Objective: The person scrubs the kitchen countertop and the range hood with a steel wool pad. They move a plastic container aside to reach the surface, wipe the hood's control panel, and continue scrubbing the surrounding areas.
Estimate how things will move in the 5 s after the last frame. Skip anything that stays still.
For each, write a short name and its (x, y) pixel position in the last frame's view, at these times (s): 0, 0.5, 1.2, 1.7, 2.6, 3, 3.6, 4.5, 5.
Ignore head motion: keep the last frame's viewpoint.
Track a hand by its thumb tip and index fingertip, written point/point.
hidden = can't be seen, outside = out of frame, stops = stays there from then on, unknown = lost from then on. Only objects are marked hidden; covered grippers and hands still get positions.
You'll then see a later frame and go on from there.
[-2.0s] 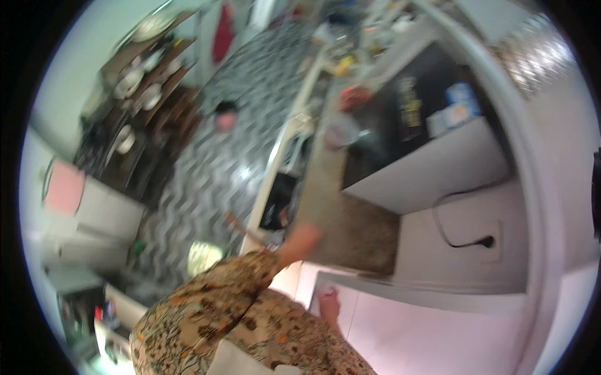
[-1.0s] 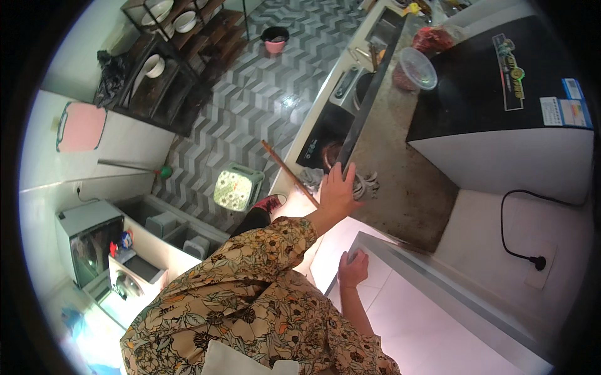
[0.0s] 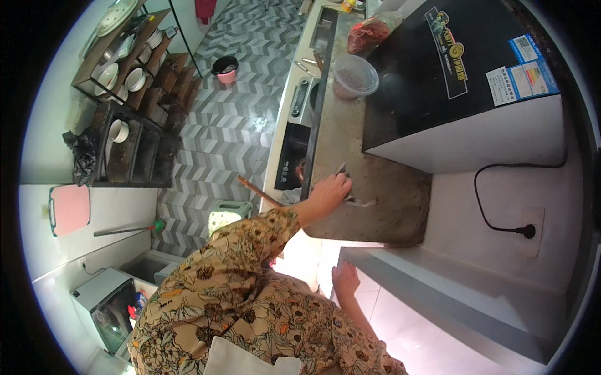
dirty brown-grey rag: (344, 186) (337, 193) (342, 188) (344, 132) (322, 197) (327, 126) (332, 166) (336, 165) (326, 235)
left hand: (339, 196)/(346, 183) (316, 126)/(312, 119) (340, 215)/(349, 198) (341, 137)/(341, 132) (326, 198)/(314, 195) (334, 116)/(325, 115) (338, 155)/(332, 153) (346, 150)/(337, 150) (341, 226)/(332, 224)
right hand: (334, 271)/(344, 264) (295, 215)/(295, 204) (321, 284)/(321, 276) (319, 275)/(319, 266) (313, 291)/(313, 284) (319, 278)/(320, 269) (311, 284)/(310, 274) (321, 267)/(322, 258) (330, 238)/(338, 226)

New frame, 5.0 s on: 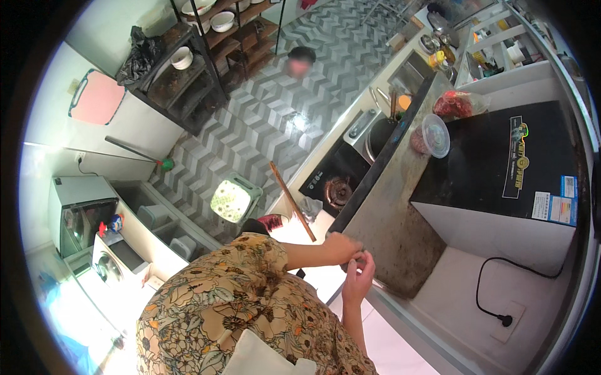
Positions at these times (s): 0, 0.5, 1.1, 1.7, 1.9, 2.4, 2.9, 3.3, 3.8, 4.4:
dirty brown-grey rag: (357, 258) (377, 204) (358, 233) (348, 249) (362, 213) (353, 229) (315, 265) (312, 256) (323, 245) (341, 225)
left hand: (361, 255)/(353, 250) (370, 222)/(383, 216) (348, 240)/(359, 238) (334, 256)/(344, 255) (351, 214)/(361, 212) (358, 212)/(365, 224) (309, 252)/(311, 253) (317, 259)/(320, 261) (292, 235)/(300, 231) (228, 232)/(229, 234)
right hand: (352, 262)/(362, 254) (339, 271)/(348, 262) (322, 280)/(329, 272) (319, 288)/(325, 281) (324, 283)/(330, 277) (348, 276)/(356, 267) (326, 270)/(337, 259) (308, 272)/(321, 253) (335, 249)/(340, 236) (336, 229)/(358, 221)

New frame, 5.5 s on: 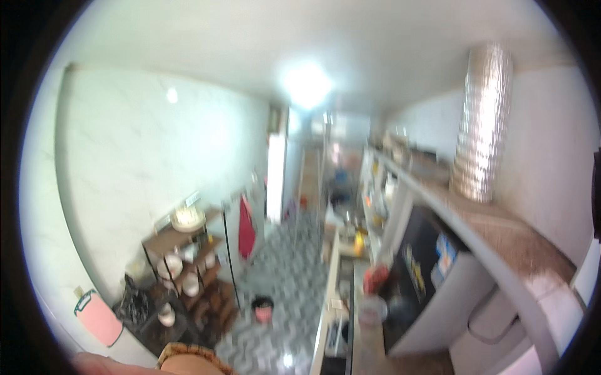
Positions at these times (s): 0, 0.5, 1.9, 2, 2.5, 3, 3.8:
left hand: outside/(230, 371) (270, 346)/(258, 337) outside outside outside (375, 369)/(364, 367) (372, 368)/(373, 368)

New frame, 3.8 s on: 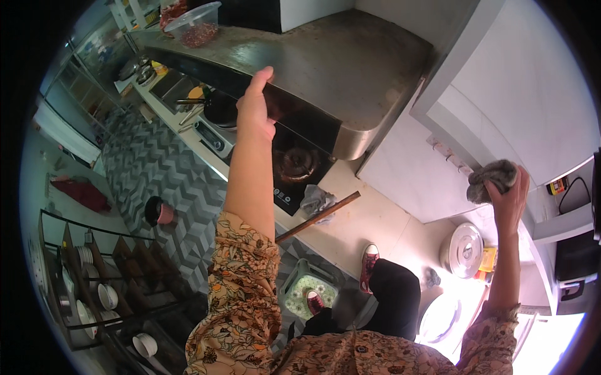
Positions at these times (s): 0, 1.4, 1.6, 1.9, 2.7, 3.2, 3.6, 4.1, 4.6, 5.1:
dirty brown-grey rag: (491, 180) hidden (437, 250) (439, 299) hidden hidden hidden hidden hidden hidden
steel wool pad: (431, 277) (431, 277) (431, 277) (431, 277) (431, 277) (386, 273) (317, 312) (210, 290) (169, 274) (144, 225)

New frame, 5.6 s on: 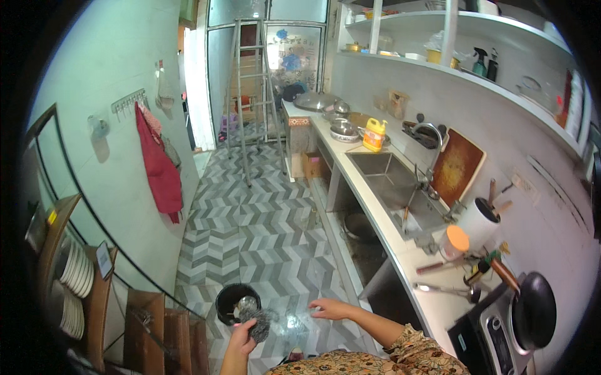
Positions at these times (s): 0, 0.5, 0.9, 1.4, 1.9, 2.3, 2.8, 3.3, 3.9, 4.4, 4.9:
steel wool pad: (255, 323) (328, 184) (342, 146) (367, 122) (367, 110) (369, 113) (368, 114) (368, 117) (355, 160) (340, 255) outside
left hand: (255, 320)/(259, 316) (328, 195)/(331, 196) (345, 157)/(349, 158) (380, 147)/(383, 148) (383, 139)/(385, 141) (382, 139)/(383, 142) (380, 140)/(381, 141) (374, 142)/(379, 142) (360, 197)/(366, 204) (329, 290)/(337, 303) outside
right hand: (313, 317)/(310, 308) (365, 203)/(366, 200) (369, 150)/(372, 148) (383, 124)/(389, 126) (383, 124)/(388, 133) (387, 131)/(389, 136) (386, 132)/(388, 136) (387, 128)/(389, 132) (362, 188)/(371, 198) (340, 290)/(348, 301) outside

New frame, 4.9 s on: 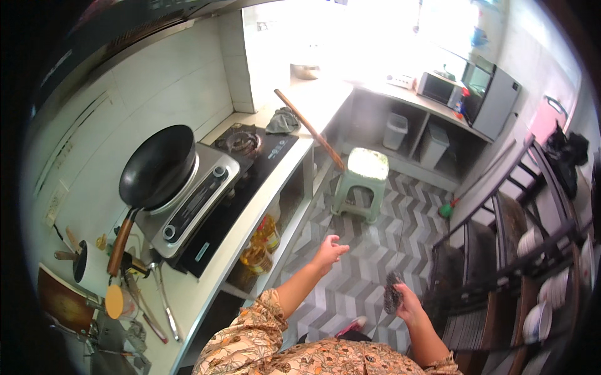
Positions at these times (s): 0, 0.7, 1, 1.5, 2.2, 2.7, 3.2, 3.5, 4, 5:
steel wool pad: (393, 294) (406, 188) (399, 163) (374, 148) (348, 180) (348, 186) (361, 186) (378, 188) (406, 181) (419, 156)
long wooden stick: (311, 129) (311, 129) (302, 127) (317, 91) (222, 326) (188, 324) (194, 322) (211, 287) stops
light grey cloth: (283, 121) (283, 121) (279, 121) (313, 92) (195, 322) (162, 329) (163, 322) (185, 280) hidden hidden
left hand: (350, 248)/(340, 238) (312, 123)/(283, 114) (294, 116)/(279, 117) (314, 112)/(302, 98) (200, 328)/(196, 355) (161, 315)/(146, 325) (174, 311)/(159, 321) (244, 246)/(234, 247) (353, 197)/(356, 207) (346, 196)/(349, 197)
right hand: (395, 287)/(391, 278) (407, 182)/(402, 182) (397, 159)/(393, 160) (371, 142)/(368, 147) (340, 169)/(335, 174) (344, 181)/(339, 183) (359, 179)/(354, 181) (376, 179)/(372, 182) (403, 175)/(400, 177) (416, 153)/(412, 156)

